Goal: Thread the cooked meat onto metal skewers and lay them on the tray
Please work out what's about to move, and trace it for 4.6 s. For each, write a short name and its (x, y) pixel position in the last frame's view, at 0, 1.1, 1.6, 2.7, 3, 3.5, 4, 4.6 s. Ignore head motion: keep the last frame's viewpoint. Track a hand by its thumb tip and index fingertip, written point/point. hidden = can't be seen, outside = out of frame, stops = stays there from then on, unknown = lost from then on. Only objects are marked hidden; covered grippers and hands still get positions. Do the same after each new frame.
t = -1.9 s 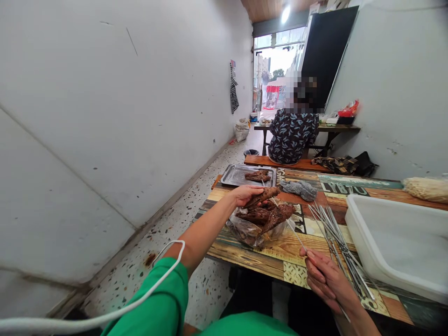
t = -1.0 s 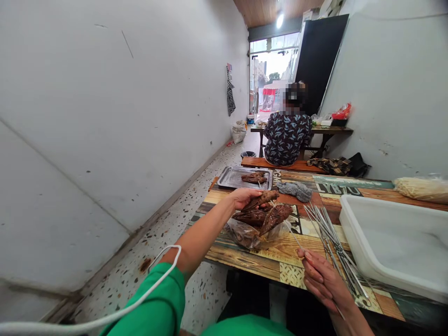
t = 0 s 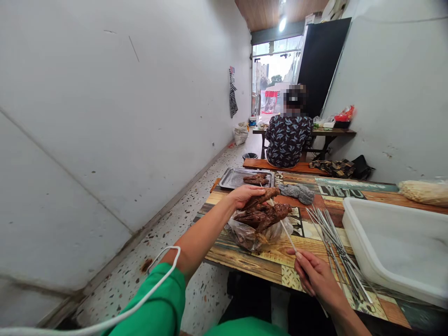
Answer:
right hand: (295, 253)/(287, 251) (299, 253)/(288, 251) (299, 253)/(289, 252) (303, 255)/(292, 253) (305, 256)/(294, 254) (303, 253)/(292, 251) (302, 254)/(291, 252) (304, 257)/(292, 256)

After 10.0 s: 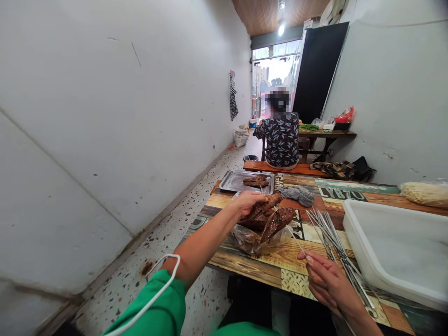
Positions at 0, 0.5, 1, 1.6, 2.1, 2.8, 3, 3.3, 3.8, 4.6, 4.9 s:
metal skewer with meat: (293, 236) (292, 237) (292, 234) (290, 233) (288, 232) (291, 231) (291, 231) (291, 229) (287, 226) (289, 226) (291, 229)
right hand: (306, 258)/(295, 255) (307, 259)/(295, 258) (308, 258)/(299, 257) (303, 254)/(292, 251) (300, 251)/(291, 251) (304, 251)/(294, 252) (304, 252)/(295, 252) (302, 249)/(293, 248) (295, 244)/(288, 243) (299, 244)/(290, 244) (302, 248)/(294, 249)

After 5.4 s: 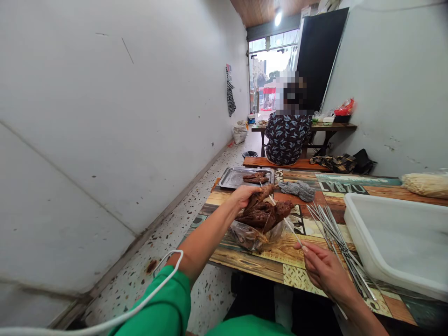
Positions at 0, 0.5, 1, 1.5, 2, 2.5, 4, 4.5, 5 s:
right hand: (302, 246)/(293, 246) (300, 244)/(290, 243) (300, 245)/(290, 246) (300, 246)/(291, 246) (303, 246)/(294, 249) (306, 248)/(298, 250) (306, 247)/(298, 250) (300, 242)/(292, 243) (297, 238)/(290, 239)

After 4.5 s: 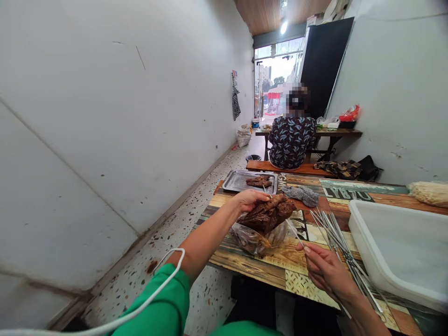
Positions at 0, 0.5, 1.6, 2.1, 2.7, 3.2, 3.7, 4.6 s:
right hand: (304, 248)/(294, 248) (300, 244)/(293, 244) (308, 251)/(301, 253) (308, 251)/(300, 252) (304, 249)/(296, 250) (303, 250)/(298, 251) (311, 253)/(303, 254) (310, 260)/(300, 260)

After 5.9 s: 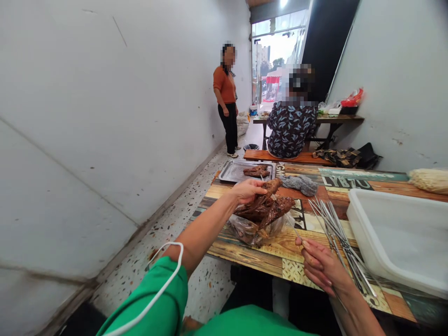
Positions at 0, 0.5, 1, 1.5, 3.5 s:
left hand: (270, 195)/(274, 189) (273, 186)/(275, 180) (270, 186)/(272, 185) (270, 188)/(270, 190) (198, 184)/(200, 178)
right hand: (303, 244)/(298, 245) (300, 236)/(298, 238) (299, 240)/(295, 242) (295, 238)/(288, 239) unknown

